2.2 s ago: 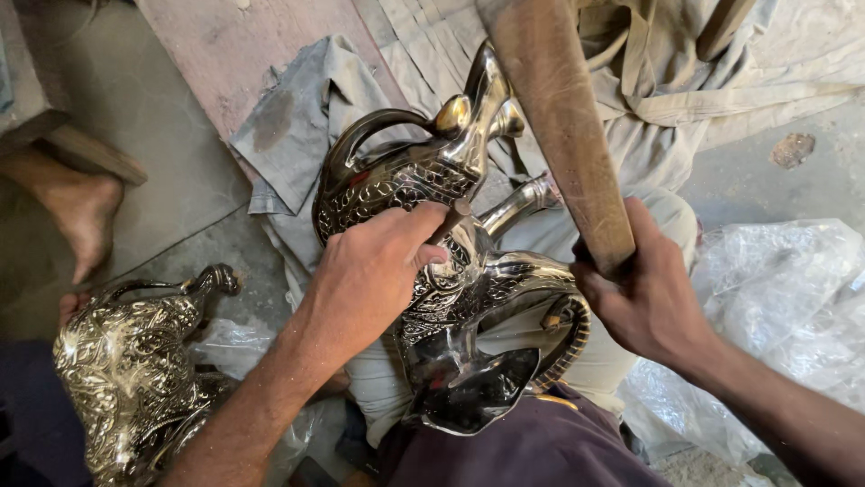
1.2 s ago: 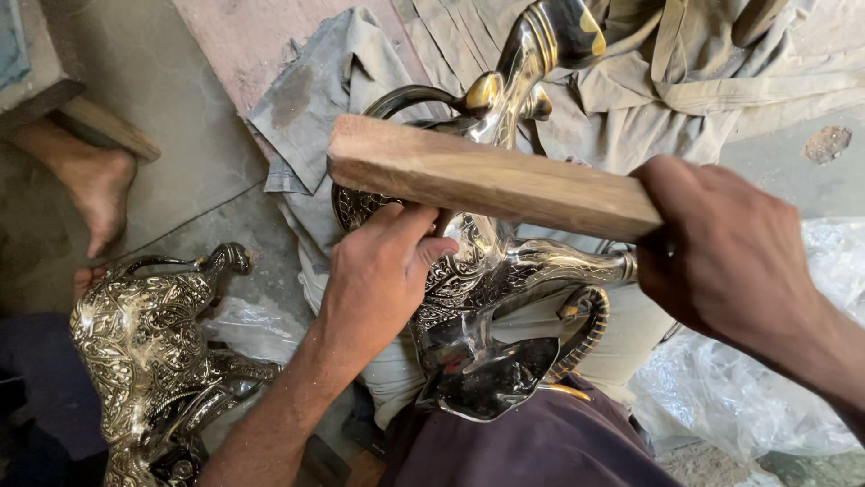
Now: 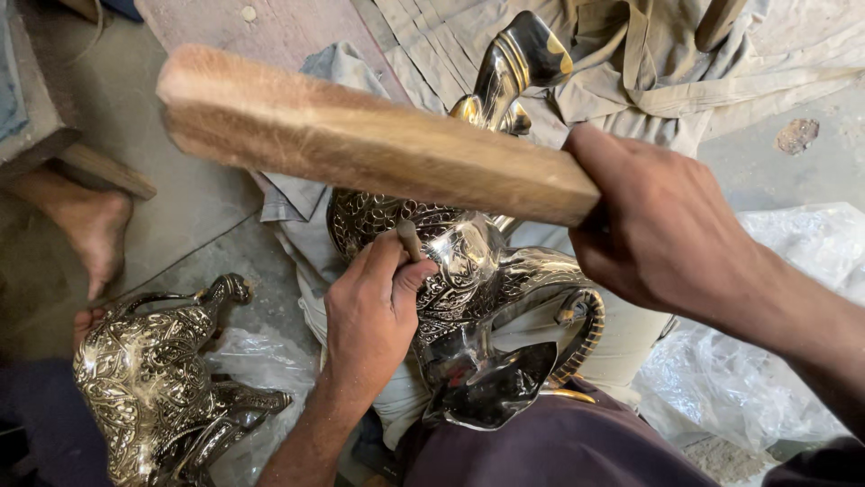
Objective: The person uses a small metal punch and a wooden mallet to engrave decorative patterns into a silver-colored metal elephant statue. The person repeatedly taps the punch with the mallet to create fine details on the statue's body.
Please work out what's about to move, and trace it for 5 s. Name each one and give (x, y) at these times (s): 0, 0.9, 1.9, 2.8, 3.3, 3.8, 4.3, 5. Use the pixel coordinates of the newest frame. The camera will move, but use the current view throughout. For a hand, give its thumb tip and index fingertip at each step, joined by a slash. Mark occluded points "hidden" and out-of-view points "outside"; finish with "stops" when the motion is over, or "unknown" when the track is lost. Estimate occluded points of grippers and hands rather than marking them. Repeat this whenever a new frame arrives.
wooden mallet stick: (399, 146) (331, 202) (592, 263) (587, 222) (493, 223) (603, 190) (486, 217) (460, 235)
small metal punch: (411, 243) (399, 252) (443, 271) (447, 265) (446, 267) (442, 264) (442, 263) hidden
left hand: (433, 261)/(411, 246) (422, 259)/(404, 254) (419, 278)/(445, 257) (421, 271)/(444, 254) (414, 272)/(439, 256) (418, 272)/(436, 254) (416, 266)/(427, 250) (420, 272)/(421, 251)
right hand: (600, 201)/(603, 186) (560, 188)/(558, 178) (556, 355)/(605, 308) (556, 318)/(604, 285) (553, 313)/(578, 271) (557, 301)/(582, 264) (569, 273)/(571, 252) (558, 268)/(549, 242)

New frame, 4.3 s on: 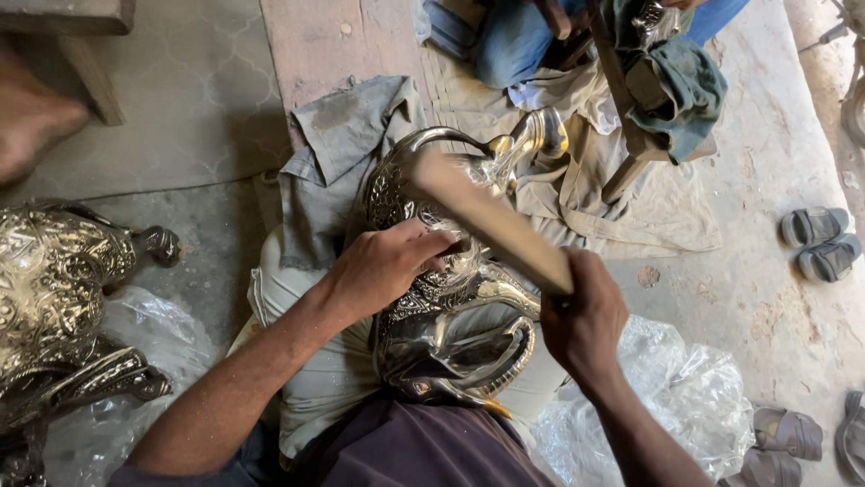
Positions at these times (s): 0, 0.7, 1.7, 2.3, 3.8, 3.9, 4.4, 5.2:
wooden mallet stick: (497, 225) (478, 228) (458, 230) (457, 214) (509, 166) (510, 171) (508, 192) (516, 211)
small metal punch: (454, 248) hidden hidden hidden (109, 289) (52, 321) (29, 343) (10, 340)
left hand: (428, 246)/(449, 231) (429, 253)/(442, 232) (430, 260)/(434, 228) (425, 260)/(425, 233) (127, 301)/(123, 311) (64, 332)/(61, 347) (44, 349)/(36, 377) (32, 350)/(20, 374)
right hand: (544, 283)/(556, 260) (545, 270)/(550, 242) (555, 257)/(550, 226) (557, 251)/(547, 228) (539, 239)/(558, 219) (540, 245)/(557, 223) (535, 260)/(556, 252) (537, 276)/(551, 255)

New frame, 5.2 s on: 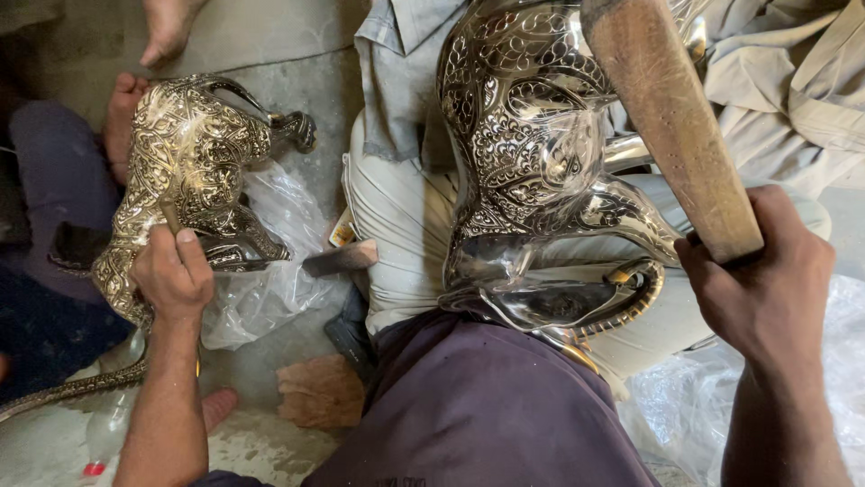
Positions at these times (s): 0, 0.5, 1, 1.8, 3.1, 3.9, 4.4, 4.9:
wooden mallet stick: (679, 135) (767, 136) (784, 203) (276, 134) (223, 177) outside (585, 103) (553, 103)
small metal punch: (172, 219) (351, 256) (262, 226) hidden hidden (435, 174) (464, 185) (451, 175)
left hand: (185, 230)/(183, 246) (362, 265)/(361, 254) (292, 227)/(280, 224) (234, 152)/(220, 131) (216, 153)/(204, 140) (461, 184)/(445, 162) (475, 191)/(466, 178) (466, 178)/(459, 166)
right hand: (687, 238)/(722, 211) (681, 264)/(716, 245) (670, 315)/(708, 299) (292, 217)/(326, 166) (272, 306)/(306, 214) (725, 248)/(857, 208) (653, 135)/(626, 102) (615, 112)/(613, 84)

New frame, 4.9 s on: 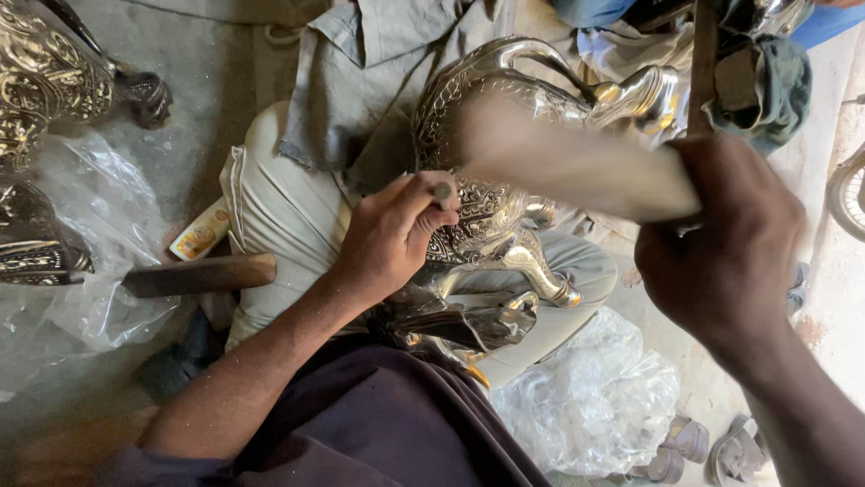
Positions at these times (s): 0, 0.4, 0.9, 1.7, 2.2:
wooden mallet stick: (588, 165) (545, 150) (550, 133) (496, 159) (496, 198)
small metal punch: (443, 195) (435, 189) (421, 186) (419, 212) (418, 225)
left hand: (456, 201)/(458, 189) (452, 198)/(443, 190) (447, 197)/(429, 193) (444, 226)/(430, 234) (447, 233)/(430, 226)
right hand: (638, 189)/(652, 170) (659, 166)/(660, 146) (653, 180)/(651, 154) (633, 180)/(619, 160) (601, 187)/(609, 185)

